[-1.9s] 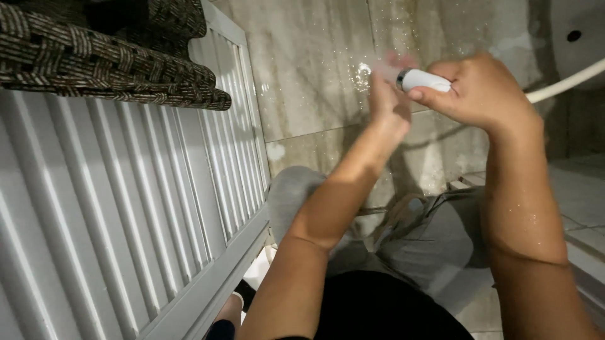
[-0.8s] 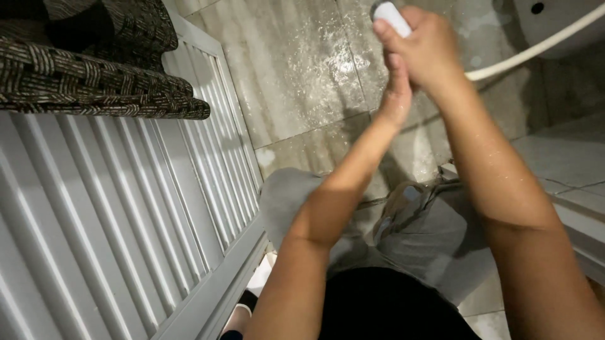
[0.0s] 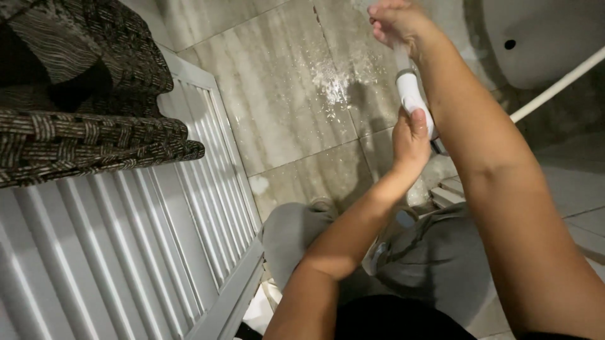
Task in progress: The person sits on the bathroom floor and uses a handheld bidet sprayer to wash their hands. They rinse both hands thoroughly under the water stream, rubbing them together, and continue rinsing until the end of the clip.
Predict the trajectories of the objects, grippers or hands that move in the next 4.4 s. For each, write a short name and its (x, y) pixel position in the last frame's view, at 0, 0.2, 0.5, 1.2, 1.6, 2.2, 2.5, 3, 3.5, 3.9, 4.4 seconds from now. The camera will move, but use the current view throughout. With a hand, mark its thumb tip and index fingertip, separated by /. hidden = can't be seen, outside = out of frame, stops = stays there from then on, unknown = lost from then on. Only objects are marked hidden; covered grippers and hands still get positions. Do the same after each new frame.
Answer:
white handheld bidet sprayer with hose: (415, 104) (416, 103) (428, 119) (419, 78) (461, 58) (513, 39) (543, 37) (558, 42) (481, 55) (525, 25) (531, 26)
left hand: (421, 111)/(418, 99) (420, 111)/(422, 105) (432, 131)/(437, 126) (415, 80)/(430, 86) (462, 72)/(462, 71) (474, 100)/(473, 61) (470, 94)/(466, 67) (479, 100)/(484, 65) (462, 97)/(463, 60) (474, 104)/(484, 58) (472, 102)/(481, 57)
right hand: (372, 12)/(374, 12) (368, 25)/(370, 25) (385, 2)/(387, 8) (439, 10)/(422, 32) (447, 62)/(463, 66) (497, 31)/(500, 32) (553, 20)/(523, 34) (556, 36)/(530, 42) (490, 48)/(476, 70) (544, 27)/(516, 48) (545, 42)/(520, 47)

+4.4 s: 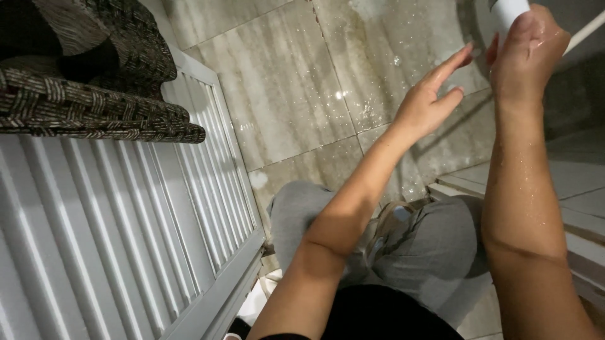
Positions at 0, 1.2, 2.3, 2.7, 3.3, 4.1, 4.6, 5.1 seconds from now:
white handheld bidet sprayer with hose: (512, 15) (431, 41) (429, 42) (429, 42) (431, 35) (423, 34) (407, 48) (421, 54)
left hand: (460, 91)/(467, 46) (428, 87)/(425, 51) (426, 88)/(425, 56) (426, 89)/(424, 56) (430, 90)/(428, 56) (422, 87)/(420, 56) (415, 88)/(413, 64) (407, 90)/(397, 60)
right hand: (526, 28)/(504, 38) (432, 54)/(433, 52) (429, 57)/(430, 57) (431, 56)/(429, 56) (435, 50)/(438, 56) (425, 50)/(430, 53) (405, 57)/(416, 59) (413, 70)/(431, 65)

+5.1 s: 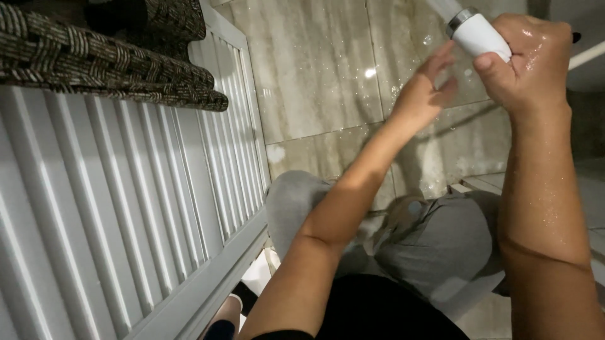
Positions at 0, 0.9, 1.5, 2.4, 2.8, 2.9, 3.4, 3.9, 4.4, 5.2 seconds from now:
white handheld bidet sprayer with hose: (485, 41) (429, 125) (381, 144) (422, 166) (472, 160) (477, 158) (472, 134) (480, 111) (457, 100) (471, 80)
left hand: (456, 81)/(451, 43) (344, 108)/(343, 103) (320, 142)/(323, 140) (415, 166)/(424, 170) (434, 159)/(441, 167) (438, 155)/(450, 161) (434, 125)/(468, 134) (433, 117)/(452, 114) (414, 116)/(428, 108) (411, 109)/(427, 98)
right hand: (472, 60)/(493, 56) (417, 137)/(432, 128) (368, 158)/(392, 149) (399, 171)/(431, 176) (444, 164)/(471, 168) (445, 161)/(474, 167) (443, 135)/(476, 146) (451, 110)/(483, 115) (434, 108)/(466, 110) (455, 85)/(483, 76)

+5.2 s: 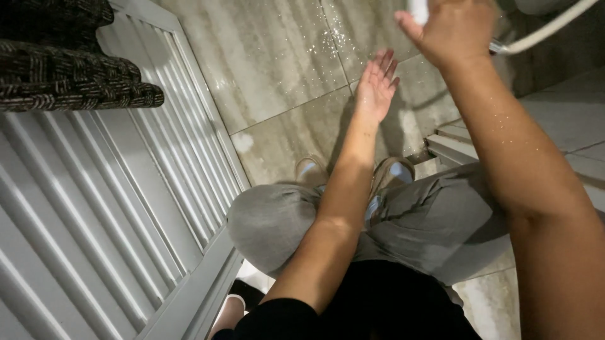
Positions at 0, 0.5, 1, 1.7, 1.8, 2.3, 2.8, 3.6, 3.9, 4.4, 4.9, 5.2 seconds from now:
white handheld bidet sprayer with hose: (422, 13) (398, 60) (377, 43) (351, 77) (351, 68) outside outside outside outside outside outside outside
left hand: (369, 62)/(383, 47) (351, 69)/(359, 61) (330, 73)/(331, 65) (289, 75)/(289, 67) (268, 74)/(263, 65) (249, 31)/(241, 9) outside outside outside outside outside outside
right hand: (406, 22)/(433, 7) (378, 65)/(409, 60) (358, 61)/(388, 50) (339, 93)/(357, 74) (337, 90)/(358, 72) (337, 19)/outside outside outside/(497, 4) outside/(516, 0) outside/(566, 1) outside outside

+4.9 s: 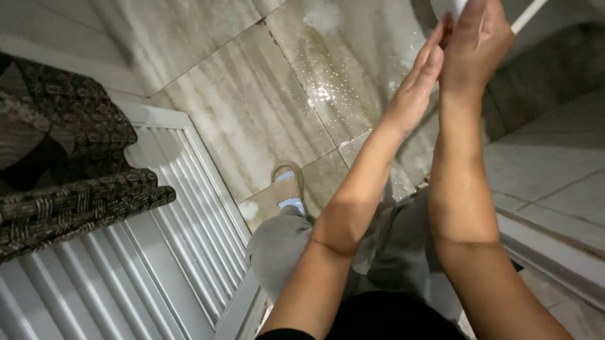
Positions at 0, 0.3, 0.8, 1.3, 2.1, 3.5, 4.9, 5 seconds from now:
white handheld bidet sprayer with hose: (463, 9) (440, 14) (413, 20) (396, 29) (369, 66) (362, 56) (359, 59) (358, 60)
left hand: (434, 52)/(444, 23) (454, 65)/(431, 23) (439, 64)/(406, 25) (423, 82)/(386, 31) (416, 105)/(364, 60) (402, 100)/(357, 56) (402, 97)/(355, 54) (401, 97)/(356, 59)
right hand: (477, 3)/(465, 19) (451, 17)/(439, 33) (421, 20)/(414, 37) (405, 39)/(399, 45) (381, 83)/(377, 73) (368, 65)/(377, 72) (364, 68)/(370, 73) (362, 70)/(369, 75)

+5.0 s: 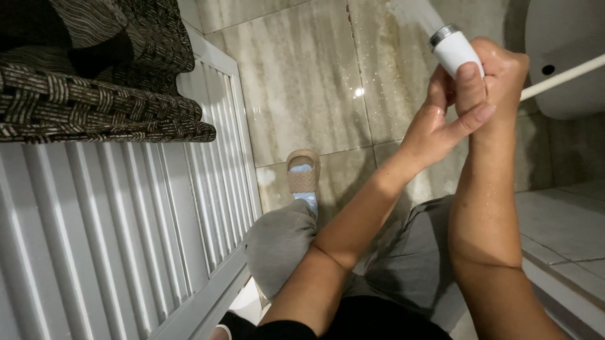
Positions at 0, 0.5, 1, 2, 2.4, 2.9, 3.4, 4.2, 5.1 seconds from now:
white handheld bidet sprayer with hose: (459, 57) (442, 81) (570, 100) (559, 127) (537, 122) (437, 138) (537, 243) (496, 212) (505, 230)
left hand: (493, 110)/(452, 57) (486, 115)/(462, 96) (558, 146)/(552, 107) (518, 86)/(539, 88) (492, 136)/(518, 129) (525, 132)/(547, 121) (463, 181)/(484, 171) (450, 191)/(468, 183) (472, 218)/(467, 204)
right hand: (466, 67)/(459, 78) (436, 83)/(444, 100) (575, 103)/(549, 118) (571, 131)/(535, 144) (525, 125)/(522, 124) (411, 136)/(450, 122) (593, 279)/(550, 244) (528, 244)/(504, 218) (527, 256)/(509, 229)

